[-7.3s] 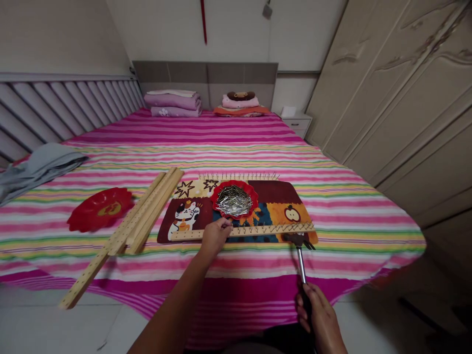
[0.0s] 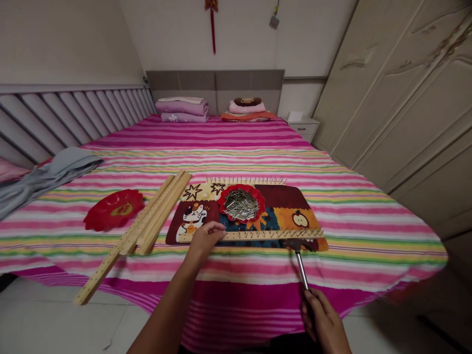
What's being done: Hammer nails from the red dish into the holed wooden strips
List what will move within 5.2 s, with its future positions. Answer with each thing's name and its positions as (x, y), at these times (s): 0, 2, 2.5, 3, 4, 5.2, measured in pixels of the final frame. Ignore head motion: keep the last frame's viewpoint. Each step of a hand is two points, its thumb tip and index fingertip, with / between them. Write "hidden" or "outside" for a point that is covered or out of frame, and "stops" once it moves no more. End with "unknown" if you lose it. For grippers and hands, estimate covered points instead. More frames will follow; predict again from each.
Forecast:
small steel nail: hidden hidden (229, 206) (225, 219) (233, 234) hidden
left hand: (226, 231)/(224, 231) (228, 211)/(231, 213) (229, 208)/(232, 209) (226, 220)/(227, 219) (232, 235)/(234, 237) (226, 211)/(230, 210)

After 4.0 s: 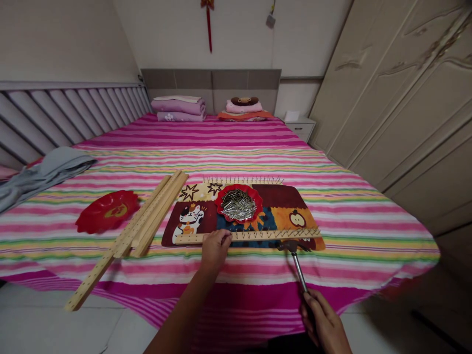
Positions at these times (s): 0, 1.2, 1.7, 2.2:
left hand: (229, 236)/(232, 238) (223, 211)/(227, 211) (226, 206)/(228, 209) (219, 218)/(220, 219)

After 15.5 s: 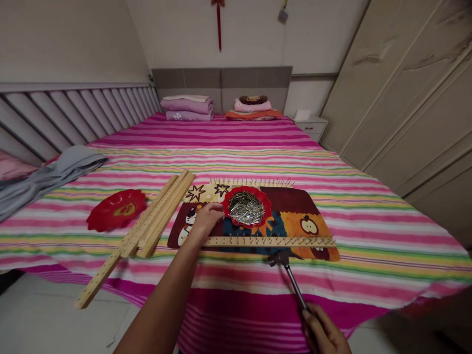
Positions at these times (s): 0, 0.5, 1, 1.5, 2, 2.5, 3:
claw hammer with black grip: (296, 290) (298, 291) (297, 290) (298, 290) (253, 258) (296, 296) hidden
small steel nail: (223, 210) (218, 231) (222, 232) (223, 236) hidden hidden hidden
left hand: (225, 213)/(223, 208) (221, 233)/(219, 229) (226, 232)/(223, 230) (224, 236)/(225, 237) (224, 238)/(226, 239) (227, 221)/(231, 218) (240, 211)/(241, 214)
right hand: (305, 311)/(300, 304) (304, 309)/(301, 306) (304, 309)/(300, 306) (304, 311)/(301, 307) (264, 283)/(259, 276) (308, 325)/(302, 310) unknown

